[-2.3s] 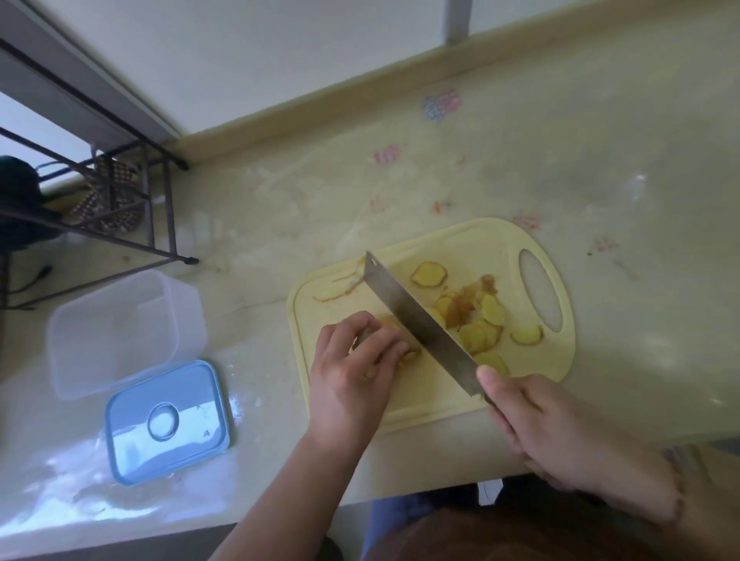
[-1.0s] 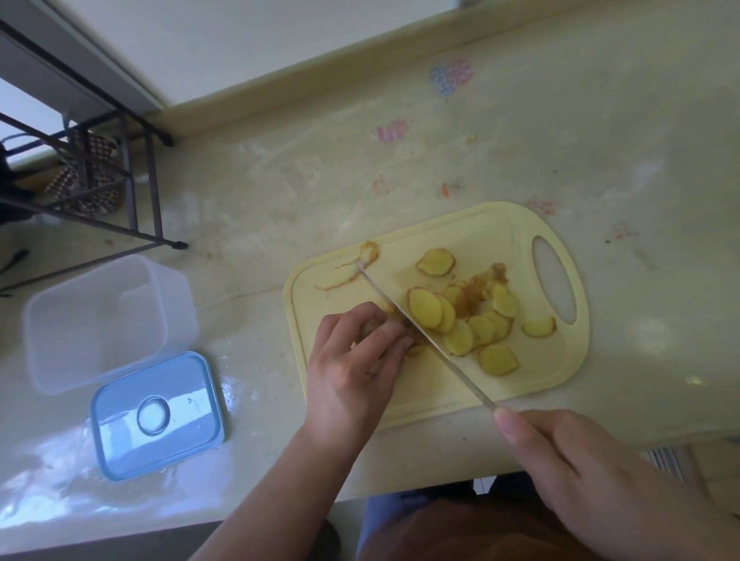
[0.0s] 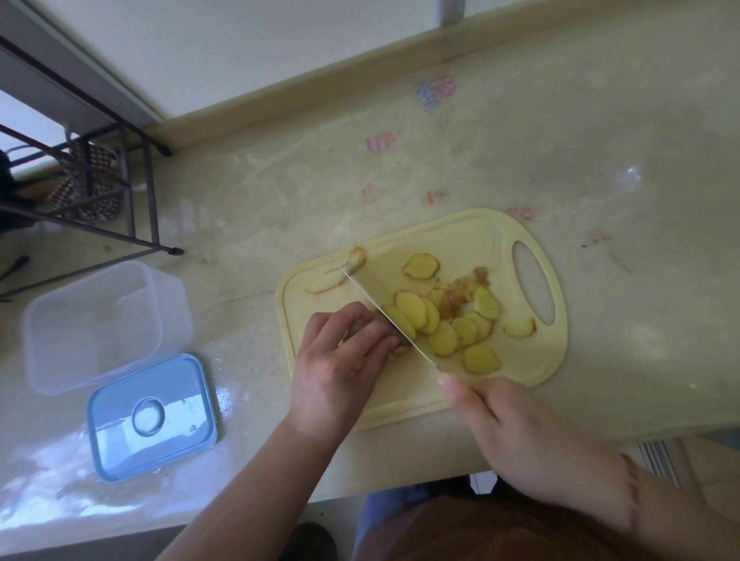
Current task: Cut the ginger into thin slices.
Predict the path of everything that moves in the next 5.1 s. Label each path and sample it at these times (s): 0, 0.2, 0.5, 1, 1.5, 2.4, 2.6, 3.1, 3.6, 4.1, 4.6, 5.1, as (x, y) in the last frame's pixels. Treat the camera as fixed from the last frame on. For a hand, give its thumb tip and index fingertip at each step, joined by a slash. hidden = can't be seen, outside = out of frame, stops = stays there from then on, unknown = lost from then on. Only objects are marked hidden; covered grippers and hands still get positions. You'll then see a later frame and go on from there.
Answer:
steel cleaver knife: (395, 326) (390, 323) (412, 325) (404, 338) (395, 328) (411, 345) (410, 343) (410, 343) (392, 321) (388, 314) (406, 328) (402, 337)
right hand: (445, 380)/(487, 432) (433, 372)/(475, 423) (469, 373)/(506, 437) (472, 403)/(494, 450) (462, 391)/(496, 452) (478, 405)/(488, 449) (499, 413)/(483, 442) (466, 385)/(482, 440) (449, 373)/(491, 430) (446, 361)/(488, 414) (464, 371)/(515, 440) (477, 394)/(504, 440)

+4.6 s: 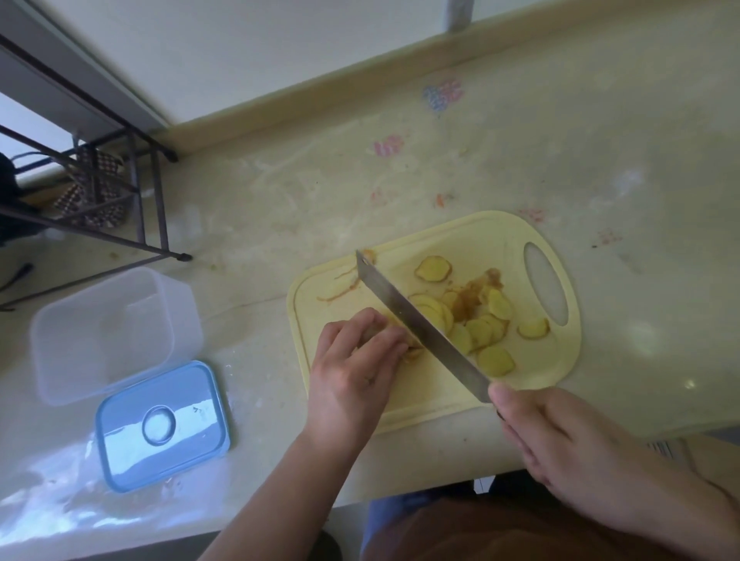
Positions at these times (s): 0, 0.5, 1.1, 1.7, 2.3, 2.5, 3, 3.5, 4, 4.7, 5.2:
steel cleaver knife: (424, 331) (421, 340) (408, 328) (399, 318) (419, 316) (411, 325) (417, 342) (406, 333) (429, 345) (424, 336) (424, 327)
strip of ginger peel: (346, 281) (346, 281) (346, 281) (346, 281) (346, 281) (346, 281) (346, 281) (346, 281) (381, 289) (362, 289) (360, 300)
left hand: (391, 338)/(393, 333) (393, 336)/(394, 333) (394, 337)/(393, 339) (396, 334)/(394, 338) (394, 338)/(394, 341) (390, 340)/(390, 336) (391, 336)/(392, 332) (390, 338)/(391, 334) (393, 339)/(391, 336) (384, 329)/(384, 323) (331, 282)/(330, 281)
right hand: (488, 373)/(537, 441) (504, 396)/(526, 441) (472, 371)/(522, 433) (455, 364)/(498, 418) (474, 362)/(516, 412) (476, 383)/(529, 427) (481, 395)/(541, 445) (459, 381)/(519, 428) (501, 398)/(540, 461) (498, 376)/(528, 446) (524, 380)/(514, 419)

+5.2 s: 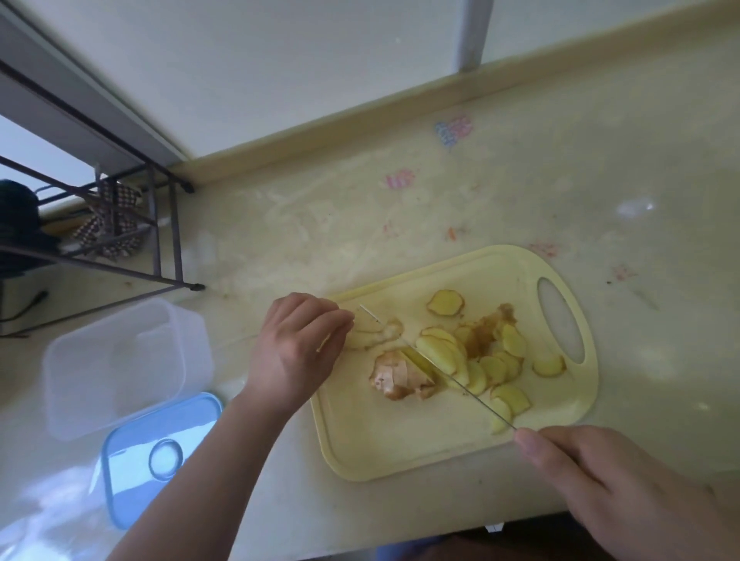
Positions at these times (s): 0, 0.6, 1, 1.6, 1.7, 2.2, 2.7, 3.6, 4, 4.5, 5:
steel cleaver knife: (441, 370) (454, 362) (449, 381) (452, 377) (449, 388) (449, 396) (442, 383) (446, 375) (458, 381) (476, 370) (436, 387)
ginger root chunk: (401, 372) (401, 372) (410, 377) stops
strip of ginger peel: (372, 334) (349, 312) (339, 312) stops
left hand: (343, 316)/(342, 314) (337, 316)/(328, 320) (418, 385)/(409, 373) (408, 382)/(408, 374) (403, 380)/(406, 372) (404, 378)/(407, 371) (405, 380)/(408, 368) (408, 378)/(413, 370) (407, 379)/(410, 370) (406, 380)/(407, 371) (402, 377)/(403, 372)
right hand: (551, 442)/(533, 466) (538, 436)/(563, 480) (536, 447)/(559, 487) (528, 438)/(573, 486) (533, 451)/(565, 501) (557, 451)/(525, 483) (511, 443)/(524, 494) (499, 444)/(540, 497) (530, 441)/(580, 500) (547, 417)/(586, 484) (522, 447)/(556, 494)

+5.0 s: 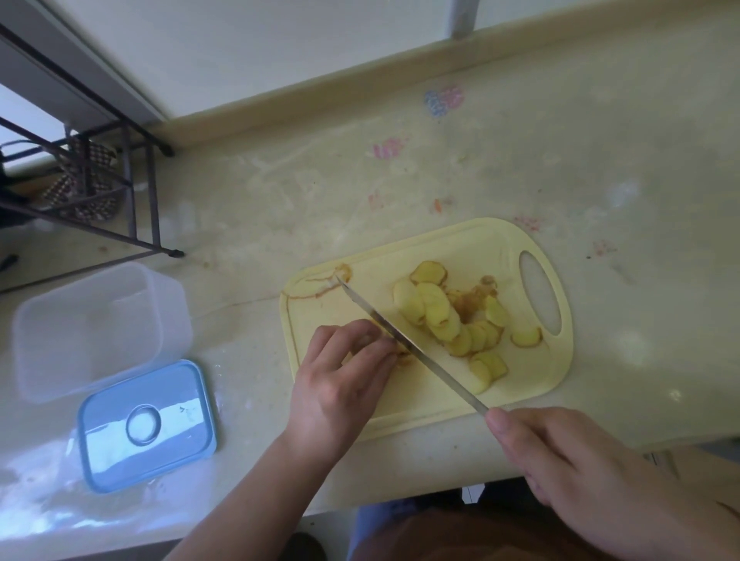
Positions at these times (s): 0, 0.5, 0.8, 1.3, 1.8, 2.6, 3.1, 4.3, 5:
steel cleaver knife: (414, 349) (414, 355) (402, 348) (399, 335) (410, 347) (398, 340) (393, 341) (368, 316) (400, 345)
right hand: (494, 403)/(525, 452) (479, 395)/(522, 456) (470, 393)/(520, 457) (446, 386)/(494, 435) (470, 397)/(510, 453) (474, 401)/(495, 451) (455, 396)/(496, 442) (418, 366)/(466, 410) (473, 406)/(504, 458)

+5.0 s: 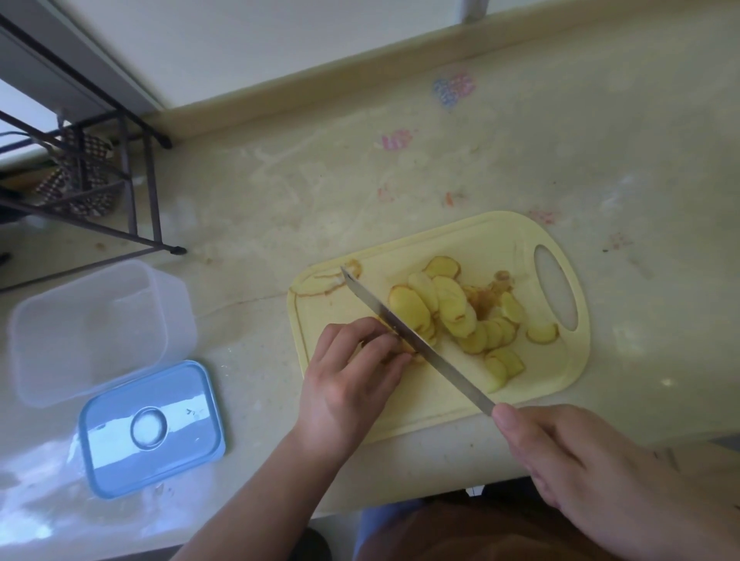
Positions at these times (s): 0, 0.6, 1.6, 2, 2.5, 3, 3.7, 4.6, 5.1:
steel cleaver knife: (420, 345) (416, 347) (407, 325) (415, 340) (410, 344) (403, 337) (434, 347) (417, 349) (419, 351)
right hand: (505, 409)/(529, 459) (481, 392)/(517, 454) (468, 365)/(512, 424) (493, 405)/(525, 448) (491, 396)/(527, 452) (460, 386)/(511, 440) (516, 411)/(533, 457) (537, 445)/(522, 457) (517, 411)/(521, 457)

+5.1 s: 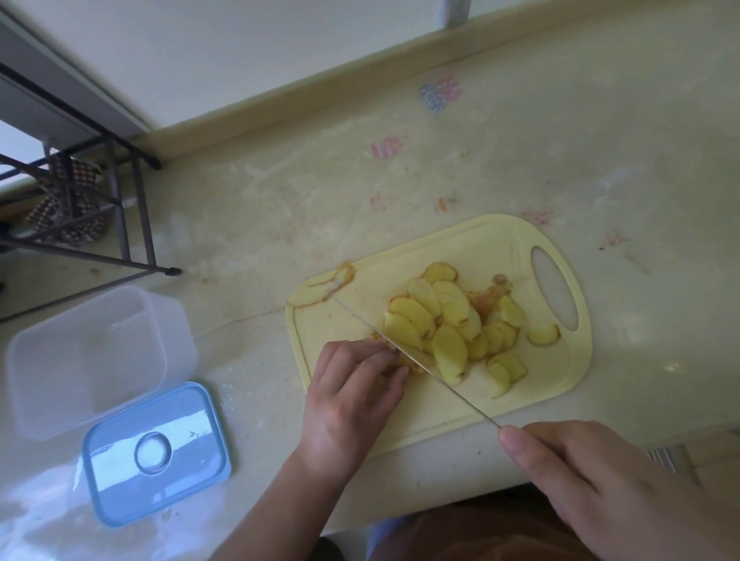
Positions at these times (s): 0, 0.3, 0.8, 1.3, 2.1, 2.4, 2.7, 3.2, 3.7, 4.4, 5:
steel cleaver knife: (420, 364) (422, 370) (427, 373) (392, 340) (426, 348) (416, 365) (415, 363) (414, 367) (406, 358) (396, 351) (427, 361)
right hand: (521, 428)/(529, 465) (548, 455)/(520, 460) (519, 440)/(513, 459) (455, 391)/(492, 446) (502, 393)/(548, 460) (513, 438)/(526, 478) (511, 433)/(539, 468) (502, 438)/(546, 473) (472, 412)/(508, 463) (461, 410)/(496, 463) (505, 412)/(552, 475)

